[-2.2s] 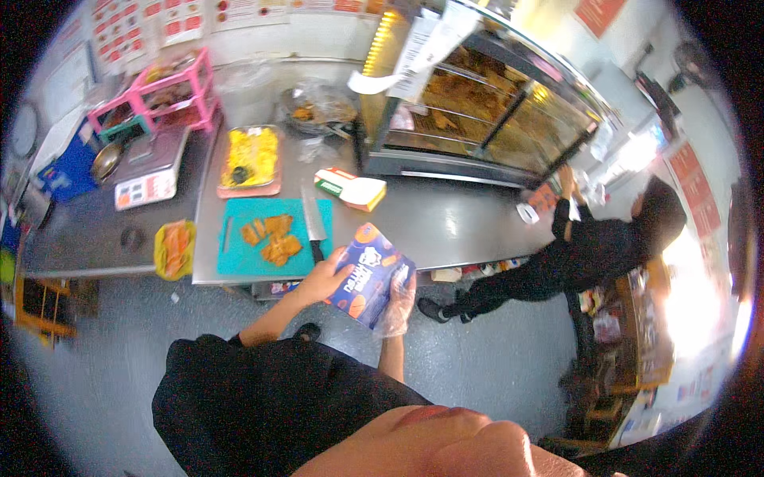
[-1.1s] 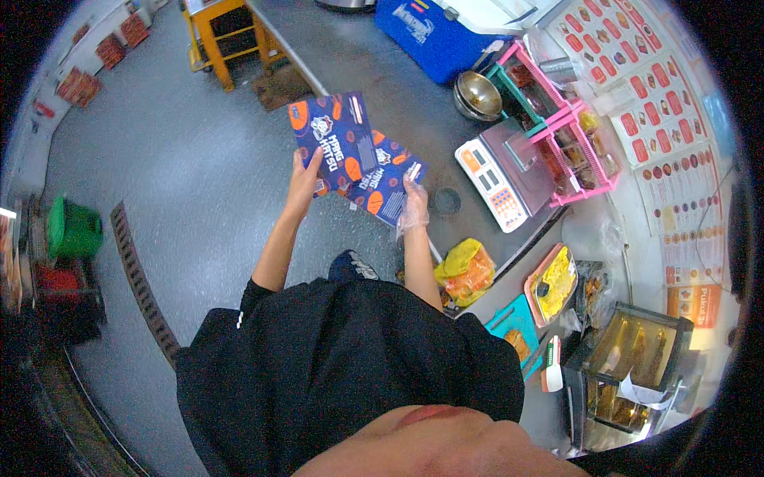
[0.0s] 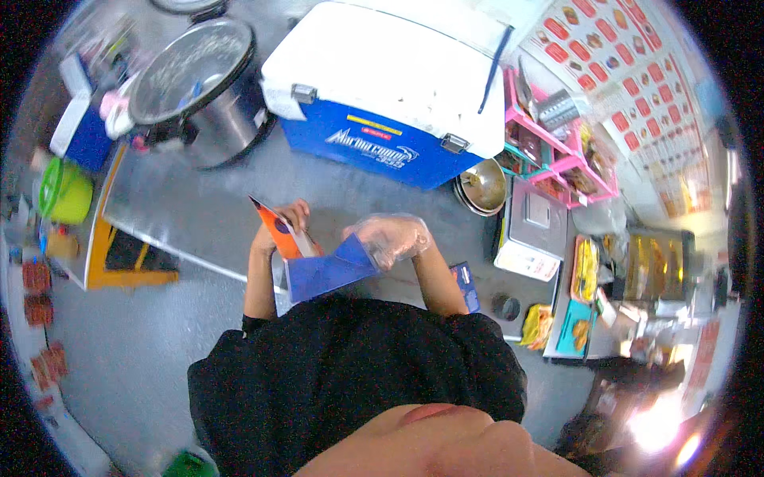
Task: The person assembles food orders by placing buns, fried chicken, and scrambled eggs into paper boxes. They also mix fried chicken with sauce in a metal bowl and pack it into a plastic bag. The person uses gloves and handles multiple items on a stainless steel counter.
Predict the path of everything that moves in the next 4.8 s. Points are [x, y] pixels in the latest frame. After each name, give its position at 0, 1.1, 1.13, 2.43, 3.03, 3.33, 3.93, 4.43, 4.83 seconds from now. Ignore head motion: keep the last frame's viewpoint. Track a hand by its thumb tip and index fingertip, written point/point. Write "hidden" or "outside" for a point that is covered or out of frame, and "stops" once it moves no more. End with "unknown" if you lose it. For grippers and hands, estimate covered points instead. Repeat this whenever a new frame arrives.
blue printed paper box: [316, 256] [307, 227] [307, 223] [304, 216] [342, 199] [398, 243] [499, 357] [574, 357] [597, 334]
white wrapped bun: hidden [417, 146] [417, 146] [410, 125] [481, 118] [393, 247] [510, 365] [568, 354] [593, 333]
white wrapped bun: hidden [445, 99] [446, 98] hidden [511, 135] [411, 257] [517, 389] [551, 404] [558, 401]
left hand: [290, 227]/[290, 231] [311, 240]/[303, 233] [309, 240]/[301, 232] [286, 218]/[273, 210] [316, 197]/[303, 200] [374, 225]/[365, 216] [488, 330]/[480, 329] [571, 336]/[565, 337] [594, 331]/[589, 322]
right hand: [380, 273]/[349, 259] [437, 95]/[431, 92] [440, 98]/[434, 95] [404, 111]/[407, 112] [513, 139]/[499, 129] [423, 260]/[423, 255] [519, 394]/[519, 384] [555, 411]/[552, 400] [562, 407]/[557, 401]

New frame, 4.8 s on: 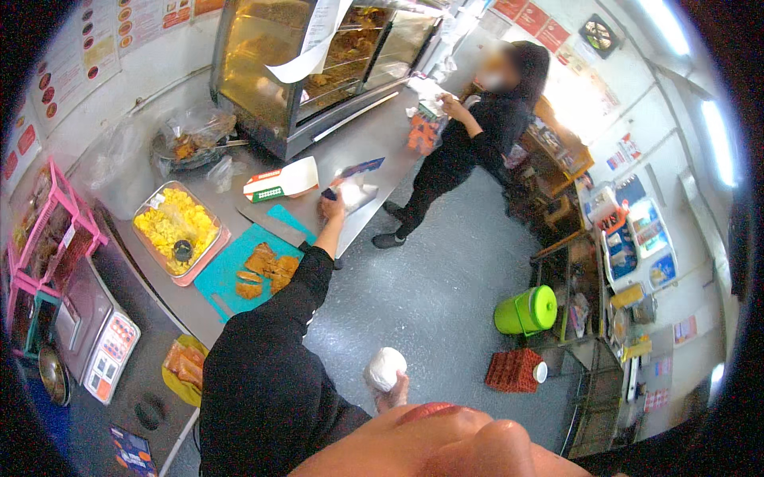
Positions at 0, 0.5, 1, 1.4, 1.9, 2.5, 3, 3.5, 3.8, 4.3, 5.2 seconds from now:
blue printed paper box: [356, 187] [355, 161] stops
blue printed paper box: [132, 451] [132, 451] [134, 449] [116, 426] [345, 376] [409, 234] [381, 194] [376, 189] [372, 179] stops
white wrapped bun: [352, 192] [355, 166] stops
white wrapped bun: [386, 368] [378, 304] [259, 369] [231, 383] [346, 341] [408, 238] [389, 212] [372, 190] stops
left hand: [345, 192]/[328, 193] [182, 405]/[164, 412] [140, 444]/[144, 472] [131, 447]/[125, 442] [325, 377]/[329, 370] [396, 239]/[398, 235] [388, 174]/[390, 163] [368, 173]/[356, 162] [186, 160]/[180, 160] [124, 170]/[124, 169] [94, 128]/[87, 131]
right hand: [402, 371]/[392, 360] [395, 299]/[378, 293] [266, 354]/[255, 345] [240, 370]/[228, 357] [356, 326]/[335, 326] [408, 248]/[409, 229] [373, 209]/[364, 199] [378, 190]/[384, 182] [347, 203]/[350, 203] [287, 208]/[298, 213] [291, 195]/[295, 197]

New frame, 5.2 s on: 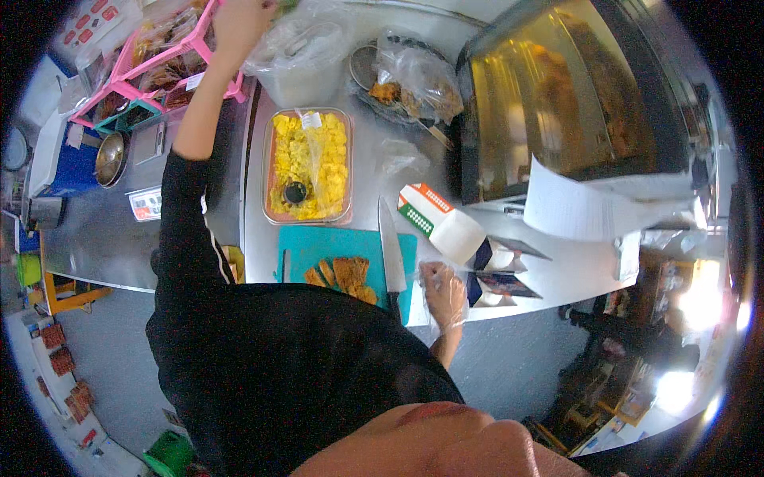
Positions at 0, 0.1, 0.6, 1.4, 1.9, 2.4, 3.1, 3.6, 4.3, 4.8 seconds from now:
clear packet of green seaweed: [284, 6] [315, 22] [492, 276] [512, 270] [372, 228] [346, 248] [357, 261] [398, 236] [260, 56] [260, 56]
clear packet of green seaweed: hidden hidden hidden [523, 276] [502, 252] stops
left hand: [281, 11]/[273, 5] [296, 31]/[289, 23] [485, 270]/[485, 265] [506, 274]/[496, 257] [374, 248]/[352, 232] [346, 267]/[329, 253] [358, 279]/[352, 269] [324, 248]/[325, 234] [180, 33]/[183, 28] [156, 22]/[162, 11]
right hand: [425, 269]/[429, 268] [422, 265]/[426, 261] [498, 299]/[504, 298] [509, 290]/[514, 280] [505, 254]/[511, 245] [504, 260]/[511, 250] [525, 268]/[522, 266] [402, 238]/[409, 224] [304, 89]/[304, 63] [306, 164]/[320, 135]

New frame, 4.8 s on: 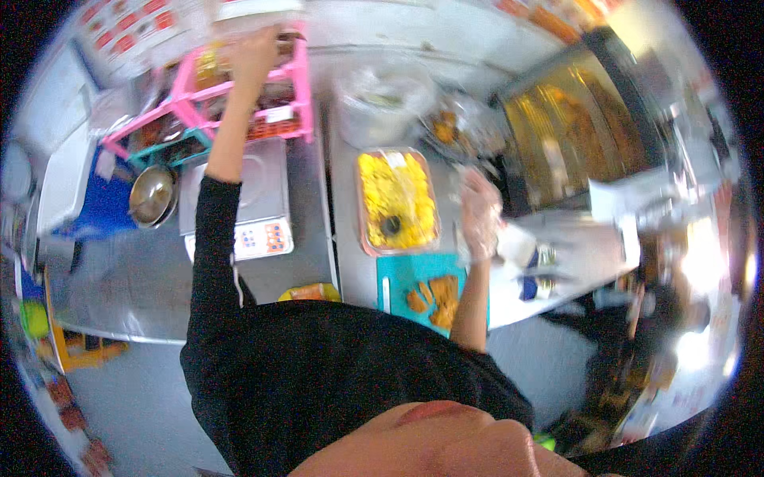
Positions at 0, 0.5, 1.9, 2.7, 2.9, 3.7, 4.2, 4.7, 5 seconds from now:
blue printed paper box: [548, 254] [548, 254] [548, 254] [548, 254] [548, 254] [548, 254] [548, 254] [544, 250] [532, 245]
blue printed paper box: [541, 287] [541, 287] [541, 287] [539, 275] [540, 277] [555, 275] stops
sliced fried chicken portion: [444, 316] [444, 316] [440, 313] [548, 276] [549, 276] [556, 278] stops
sliced fried chicken portion: [433, 292] [433, 292] [433, 292] [433, 292] [433, 292] [423, 293] [507, 281] [567, 257] [556, 243]
dark sauce sachet: [282, 48] [522, 251] [541, 245] stops
yellowish sauce sachet: hidden [530, 283] [551, 283] hidden hidden hidden hidden hidden hidden
left hand: [277, 40]/[284, 30] [530, 246]/[538, 244] [399, 283]/[404, 276] [519, 295]/[511, 284] [514, 303]/[511, 285] [421, 351]/[415, 358] [469, 305]/[459, 308] [531, 252]/[516, 253] [516, 256]/[508, 248]
right hand: [464, 194]/[471, 172] [532, 289]/[526, 285] [434, 317]/[441, 307] [548, 273]/[556, 264] [548, 277]/[551, 268] [412, 299]/[421, 278] [516, 283]/[511, 269] [573, 249]/[566, 248] [562, 236]/[555, 234]

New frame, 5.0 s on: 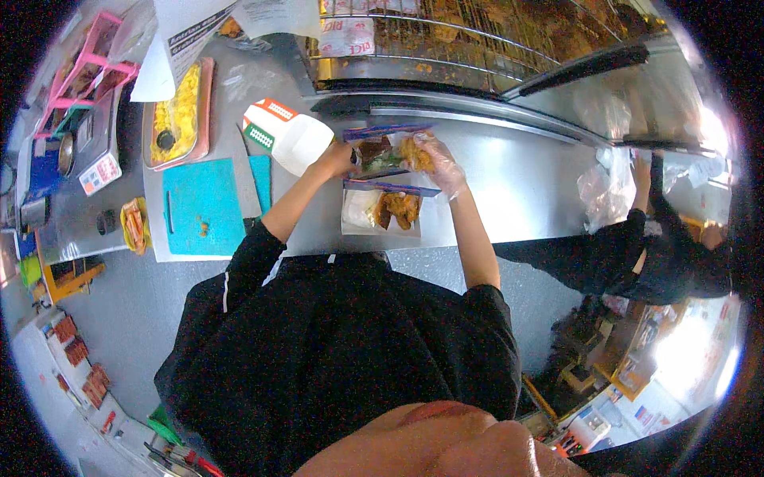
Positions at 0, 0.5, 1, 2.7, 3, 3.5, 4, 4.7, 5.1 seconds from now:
sliced fried chicken portion: [417, 154] [409, 158] [402, 149] stops
small black portion cup: [166, 140] [166, 140] [166, 140] [171, 140] [199, 91] [204, 109] [206, 107] [199, 104] [257, 157]
scoop of scrambled egg: hidden hidden hidden hidden hidden hidden hidden [180, 105] [236, 155]
left hand: [360, 167]/[351, 156] [356, 171]/[349, 169] [226, 201]/[238, 192] [158, 159]/[176, 162] [159, 160]/[178, 160] [162, 156]/[180, 155] [166, 155]/[181, 153] [167, 159]/[183, 158] [291, 218]/[298, 197]
right hand: [420, 142]/[411, 138] [401, 151]/[407, 139] [199, 141]/[201, 127] [161, 142]/[153, 136] [188, 104]/[185, 95] [191, 121]/[191, 107] [195, 120]/[193, 112] [181, 117]/[184, 100] [238, 154]/[250, 141]

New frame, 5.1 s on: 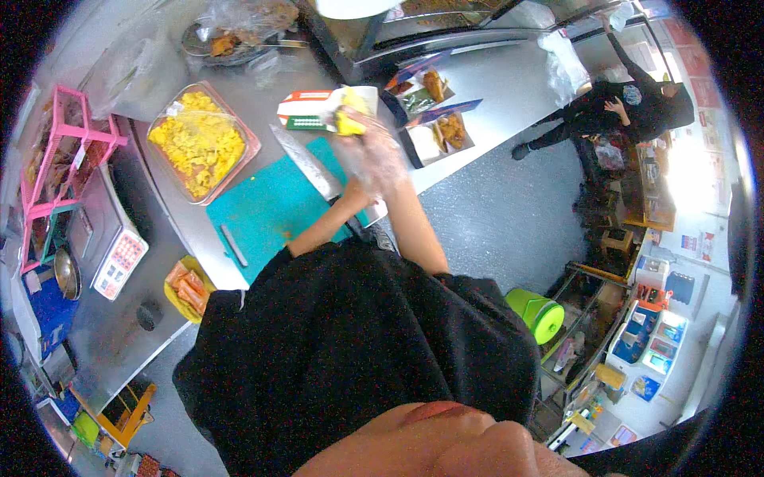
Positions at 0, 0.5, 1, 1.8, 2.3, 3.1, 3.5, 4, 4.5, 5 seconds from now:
small black portion cup: [350, 122] [454, 156] [426, 135] [434, 134] [244, 136] [244, 145] [231, 160] [221, 149] [206, 127] [232, 135]
scoop of scrambled egg: [350, 114] [458, 149] [417, 135] [413, 144] stops
left hand: [384, 172]/[380, 154] [414, 156]/[414, 146] [412, 156]/[402, 151] [389, 163]/[390, 166] [197, 202]/[208, 201] [201, 198]/[214, 200] [197, 199]/[210, 200] [193, 198]/[206, 201] [220, 191]/[231, 207] [279, 173]/[283, 189]
right hand: [348, 114]/[346, 105] [459, 145]/[457, 141] [417, 143]/[434, 123] [423, 134]/[437, 122] [239, 149]/[238, 138] [238, 160]/[239, 149] [233, 182]/[227, 165] [218, 176]/[213, 156] [187, 156]/[189, 135] [219, 151]/[225, 138]

